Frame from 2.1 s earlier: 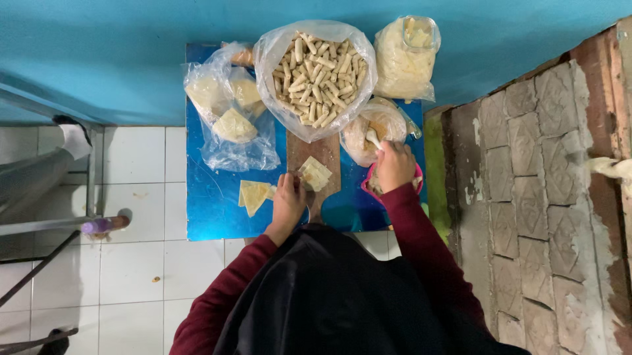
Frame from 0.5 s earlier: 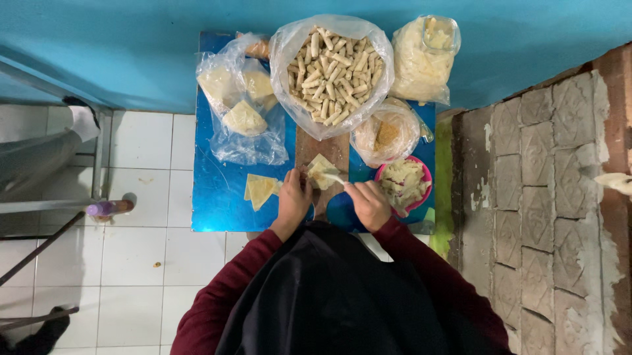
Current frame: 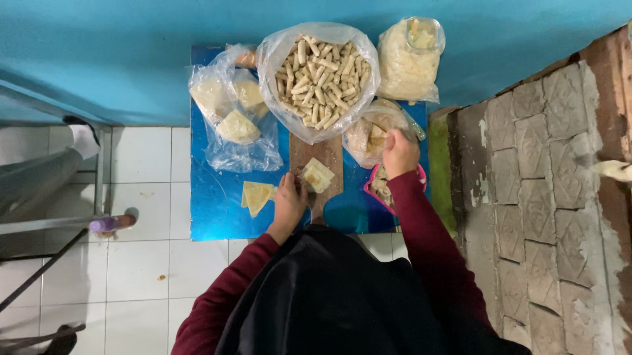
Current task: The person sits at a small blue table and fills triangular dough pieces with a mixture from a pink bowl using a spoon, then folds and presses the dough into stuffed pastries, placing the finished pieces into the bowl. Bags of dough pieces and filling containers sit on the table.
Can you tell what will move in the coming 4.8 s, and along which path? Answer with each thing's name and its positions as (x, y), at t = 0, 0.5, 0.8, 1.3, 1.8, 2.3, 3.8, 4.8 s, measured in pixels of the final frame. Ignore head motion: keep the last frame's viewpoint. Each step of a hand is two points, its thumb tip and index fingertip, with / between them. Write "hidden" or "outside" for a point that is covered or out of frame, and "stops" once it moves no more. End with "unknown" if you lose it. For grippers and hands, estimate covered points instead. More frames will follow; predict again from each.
white plastic spoon: (382, 141) (378, 154) (329, 178) (398, 134) (385, 142) stops
left hand: (303, 184)/(299, 174) (304, 185)/(299, 173) (304, 184)/(299, 178) (310, 182)/(307, 174) (313, 183)/(310, 171) (312, 182)/(312, 172) (312, 194)/(313, 184) (312, 177)/(309, 172)
right hand: (391, 133)/(391, 131) (392, 160)/(392, 157) (349, 186)/(344, 181) (408, 142)/(415, 132) (327, 184)/(335, 179) (325, 184)/(330, 179) (328, 188)/(324, 184) (324, 176)/(328, 173)

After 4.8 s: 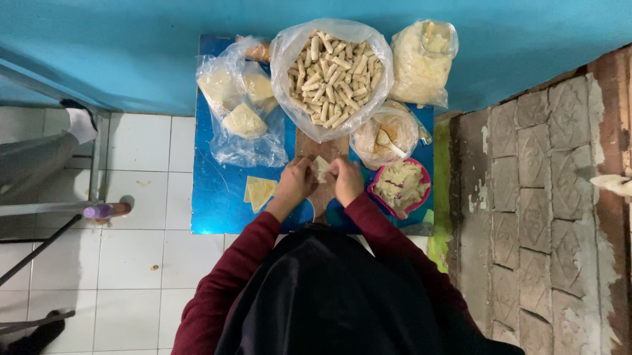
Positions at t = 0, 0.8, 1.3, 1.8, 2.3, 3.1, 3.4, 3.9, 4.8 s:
white plastic spoon: (390, 144) (390, 144) (390, 144) (390, 144) (390, 144) (390, 144) (390, 144) (383, 142) (375, 159)
triangular dough wrapper: (321, 170) (319, 165) (320, 163) (319, 161) (319, 160) (322, 162) (325, 155) hidden hidden
left hand: (314, 175)/(311, 170) (313, 172)/(315, 157) (313, 180)/(313, 173) (314, 177)/(315, 171) (310, 175)/(314, 165) (312, 169)/(309, 155) (324, 166)/(328, 155) (296, 152)/(295, 147) (306, 175)/(303, 171)
right hand: (325, 174)/(330, 172) (323, 171)/(324, 168) (322, 178)/(321, 174) (326, 169)/(321, 169) (326, 168)/(321, 166) (327, 165)/(327, 154) (358, 171)/(354, 167) (387, 152)/(393, 144) (390, 164)/(387, 161)

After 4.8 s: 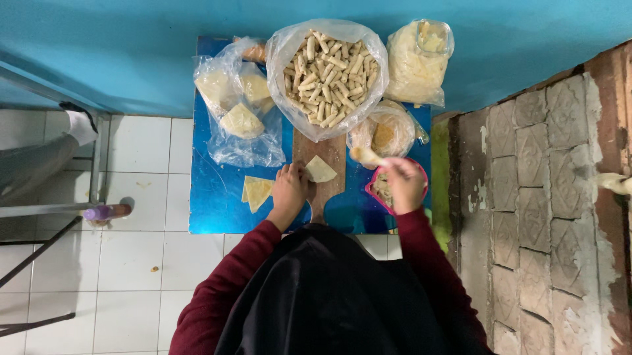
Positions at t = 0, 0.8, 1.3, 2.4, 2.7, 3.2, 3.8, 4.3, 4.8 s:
white plastic spoon: (373, 159) (388, 142) stops
left hand: (304, 175)/(301, 172) (309, 173)/(305, 168) (312, 171)/(311, 167) (314, 184)/(315, 174) (314, 170)/(312, 160) (318, 174)/(316, 166) (315, 169)/(314, 162) (314, 164)/(313, 154) (289, 169)/(290, 157)
right hand: (388, 164)/(386, 161) (399, 157)/(397, 146) (328, 175)/(332, 172) (326, 180)/(325, 175) (322, 168)/(326, 168) (325, 172)/(322, 166) (322, 170)/(321, 166) (320, 160)/(317, 156) (318, 155)/(317, 142)

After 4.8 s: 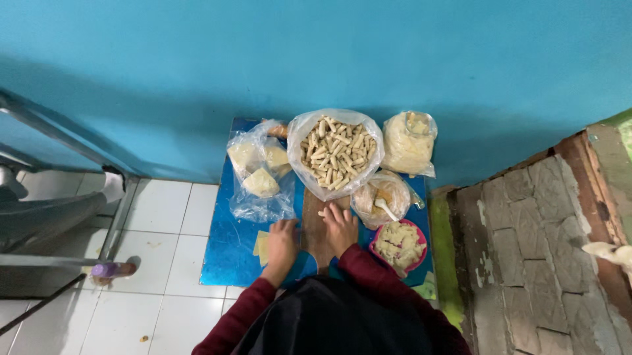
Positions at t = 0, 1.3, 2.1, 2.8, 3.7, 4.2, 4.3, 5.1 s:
triangular dough wrapper: (264, 247) (307, 238) (312, 237) (297, 241) (322, 218) stops
triangular dough wrapper: hidden (263, 245) (263, 245) (263, 245) (263, 245) (263, 245) (263, 245) (304, 238)
left hand: (295, 232)/(297, 220) (302, 239)/(295, 215) (312, 248)/(291, 209) (293, 246)/(280, 223) (314, 221)/(306, 203) (310, 222)/(311, 207) (308, 226)/(311, 212) (305, 247)/(298, 233)
right hand: (323, 219)/(323, 207) (313, 238)/(316, 224) (320, 241)/(317, 239) (337, 213)/(339, 210) (325, 215)/(327, 198) (327, 211)/(328, 199) (330, 211)/(330, 199) (303, 246)/(305, 231)

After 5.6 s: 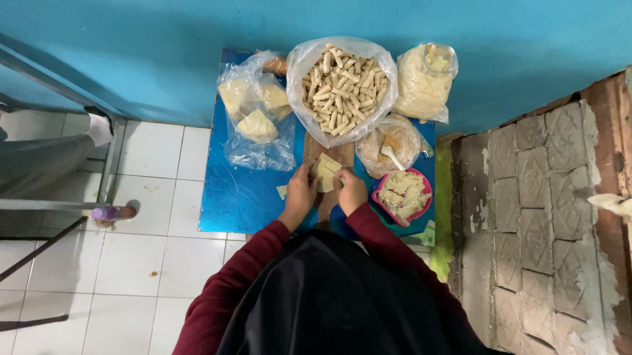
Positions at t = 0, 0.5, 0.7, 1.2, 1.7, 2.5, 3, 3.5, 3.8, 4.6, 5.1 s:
small dough scrap: (282, 191) (282, 191) (301, 185) hidden hidden hidden hidden hidden hidden hidden hidden
left hand: (318, 178)/(312, 165) (280, 195)/(279, 192) (299, 188)/(294, 186) (321, 185)/(314, 175) (331, 217)/(331, 196) (326, 217)/(321, 201) (320, 190)/(311, 167) stops
right hand: (332, 176)/(335, 174) (367, 167)/(374, 162) (394, 164)/(403, 151) (391, 179)/(394, 176) (376, 214)/(379, 206) (376, 214)/(378, 203) (344, 196)/(333, 182) (346, 185)/(337, 174) (349, 184)/(322, 173) (346, 181)/(332, 163) (344, 188)/(326, 168)

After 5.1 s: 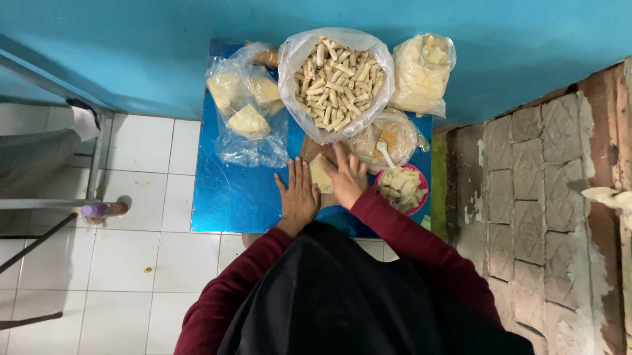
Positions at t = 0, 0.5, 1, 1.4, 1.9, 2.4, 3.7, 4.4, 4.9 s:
white plastic spoon: (385, 152) (385, 152) (385, 152) (385, 152) (385, 152) (384, 145) (334, 174) (384, 149) (379, 148)
left hand: (315, 185)/(304, 162) (313, 185)/(304, 161) (313, 185)/(303, 160) (313, 187)/(304, 163) (313, 185)/(304, 161) (310, 181)/(300, 156) (311, 181)/(303, 181) (318, 179)/(317, 173) (316, 183)/(315, 172)
right hand: (340, 182)/(322, 162) (342, 188)/(326, 175) (339, 166)/(323, 145) (346, 202)/(326, 191) (347, 204)/(337, 189) (389, 156)/(386, 147) (345, 181)/(342, 176) (383, 163)/(391, 144) (328, 182)/(331, 179)

